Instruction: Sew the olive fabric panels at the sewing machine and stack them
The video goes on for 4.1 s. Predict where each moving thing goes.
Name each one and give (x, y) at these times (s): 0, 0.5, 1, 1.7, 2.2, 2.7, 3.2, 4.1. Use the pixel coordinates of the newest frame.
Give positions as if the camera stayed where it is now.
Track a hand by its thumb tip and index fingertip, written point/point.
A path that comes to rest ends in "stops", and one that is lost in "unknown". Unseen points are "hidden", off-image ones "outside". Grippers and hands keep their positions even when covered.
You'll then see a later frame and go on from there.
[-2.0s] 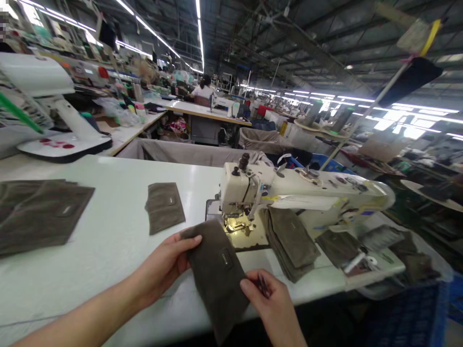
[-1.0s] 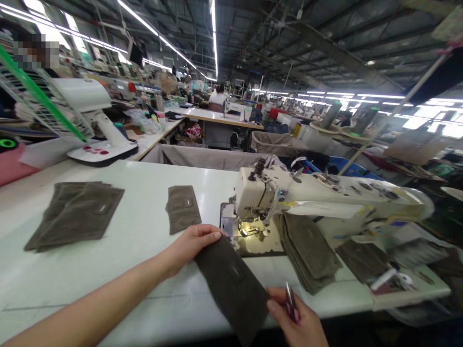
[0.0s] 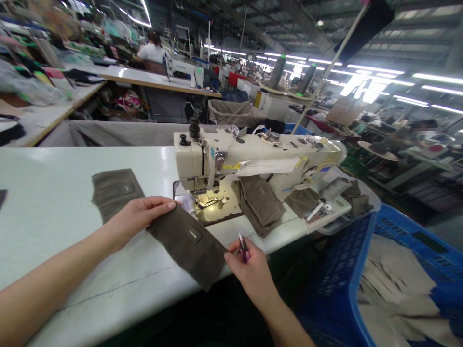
olive fabric panel with small label: (187, 243) (186, 255) (182, 253) (183, 248) (184, 247) (188, 253) (184, 239) (180, 216)
small thread snips: (244, 249) (223, 289) (210, 296) (209, 292) (207, 283) (208, 288) (210, 289) (203, 253)
left hand: (181, 205)/(178, 209) (194, 206)/(190, 211) (192, 203)/(188, 209) (192, 201)/(185, 208) (191, 199)/(184, 206) (192, 227)/(196, 224) (191, 284)/(205, 274) (188, 255)/(201, 246)
right hand: (226, 254)/(229, 255) (219, 286)/(207, 283) (217, 286)/(204, 284) (216, 287)/(204, 280) (208, 284)/(204, 277) (216, 288)/(203, 274) (222, 291)/(202, 273) (209, 254)/(199, 245)

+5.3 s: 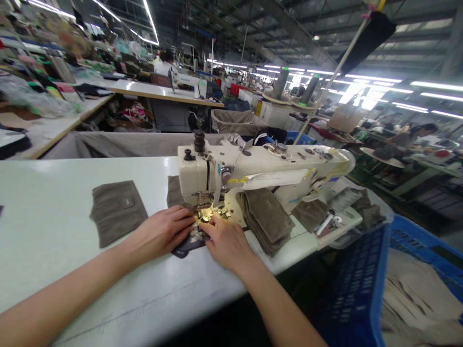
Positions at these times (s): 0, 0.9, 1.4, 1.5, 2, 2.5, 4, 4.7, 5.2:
olive fabric panel with small label: (178, 200) (175, 194) (174, 192) (173, 194) (163, 231) (163, 241) (104, 221) (98, 230) (88, 312)
olive fabric panel with small label: (118, 211) (118, 211) (118, 211) (118, 211) (118, 211) (118, 211) (118, 211) (107, 233) hidden
small thread snips: (205, 238) (205, 246) (204, 245) (207, 244) (213, 245) (212, 245) (215, 245) (215, 246) (189, 235)
left hand: (192, 227)/(199, 225) (191, 225)/(199, 220) (192, 222)/(195, 211) (189, 226)/(194, 213) (169, 281)/(180, 256) (150, 237)/(145, 242) (96, 206)/(94, 188) (101, 218)/(102, 214) (138, 270)/(145, 281)
right hand: (208, 236)/(199, 229) (209, 246)/(200, 235) (209, 246)/(201, 235) (211, 245)/(205, 238) (215, 240)/(210, 239) (217, 246)/(209, 239) (219, 245)/(209, 239) (217, 245)/(209, 240) (160, 242)/(173, 218)

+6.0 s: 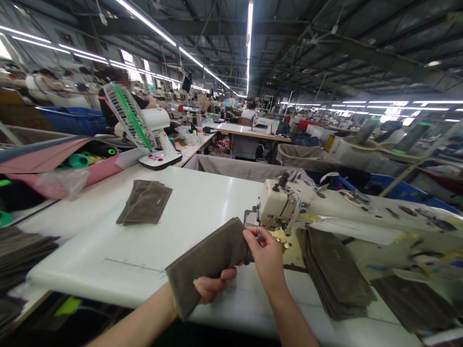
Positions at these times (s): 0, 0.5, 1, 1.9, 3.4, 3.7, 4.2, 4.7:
olive fabric panel with small label: (207, 262) (211, 263) (237, 248) (225, 251) (215, 261) (219, 259) stops
small thread snips: (260, 239) (261, 241) (286, 242) (279, 243) (257, 237) (259, 236) (260, 241) (261, 242)
left hand: (223, 245)/(238, 263) (234, 266)/(231, 285) (223, 225)/(220, 224) (210, 227)/(206, 231) (219, 234)/(237, 234) (218, 236)/(233, 237) (212, 230)/(218, 224) (211, 233)/(218, 227)
right hand: (246, 229)/(243, 233) (244, 235)/(244, 227) (270, 233)/(270, 242) (262, 234)/(259, 237) (235, 239)/(230, 232) (237, 238)/(232, 229) (238, 243)/(240, 231) (241, 241)/(241, 232)

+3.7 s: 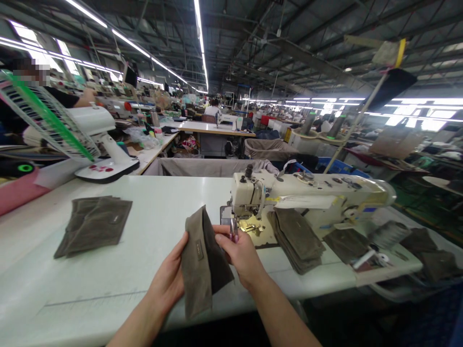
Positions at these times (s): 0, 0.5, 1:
left hand: (194, 240)/(211, 237) (186, 236)/(192, 228) (186, 239)/(193, 231)
right hand: (212, 236)/(207, 229) (215, 240)/(216, 229) (217, 238)/(216, 229)

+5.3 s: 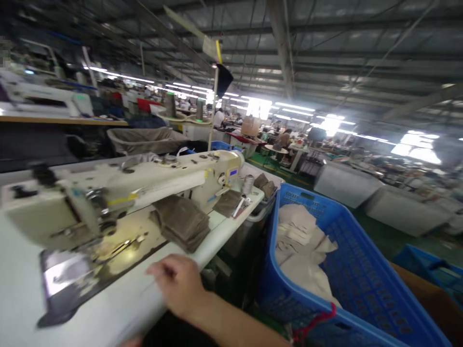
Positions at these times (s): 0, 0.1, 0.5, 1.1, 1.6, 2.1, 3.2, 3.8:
small thread snips: hidden (187, 269) (180, 307) (170, 305) (171, 302) (163, 302) (165, 298) (164, 303)
small metal bobbin case: hidden hidden (140, 320) (140, 318) (143, 320) (138, 324) (120, 332) (108, 345)
right hand: (149, 273)/(148, 278) (161, 273)/(157, 286) (153, 323)/(149, 327) (147, 320)/(145, 326) (152, 321)/(151, 330) (148, 321)/(153, 330) (125, 343)/(133, 329) outside

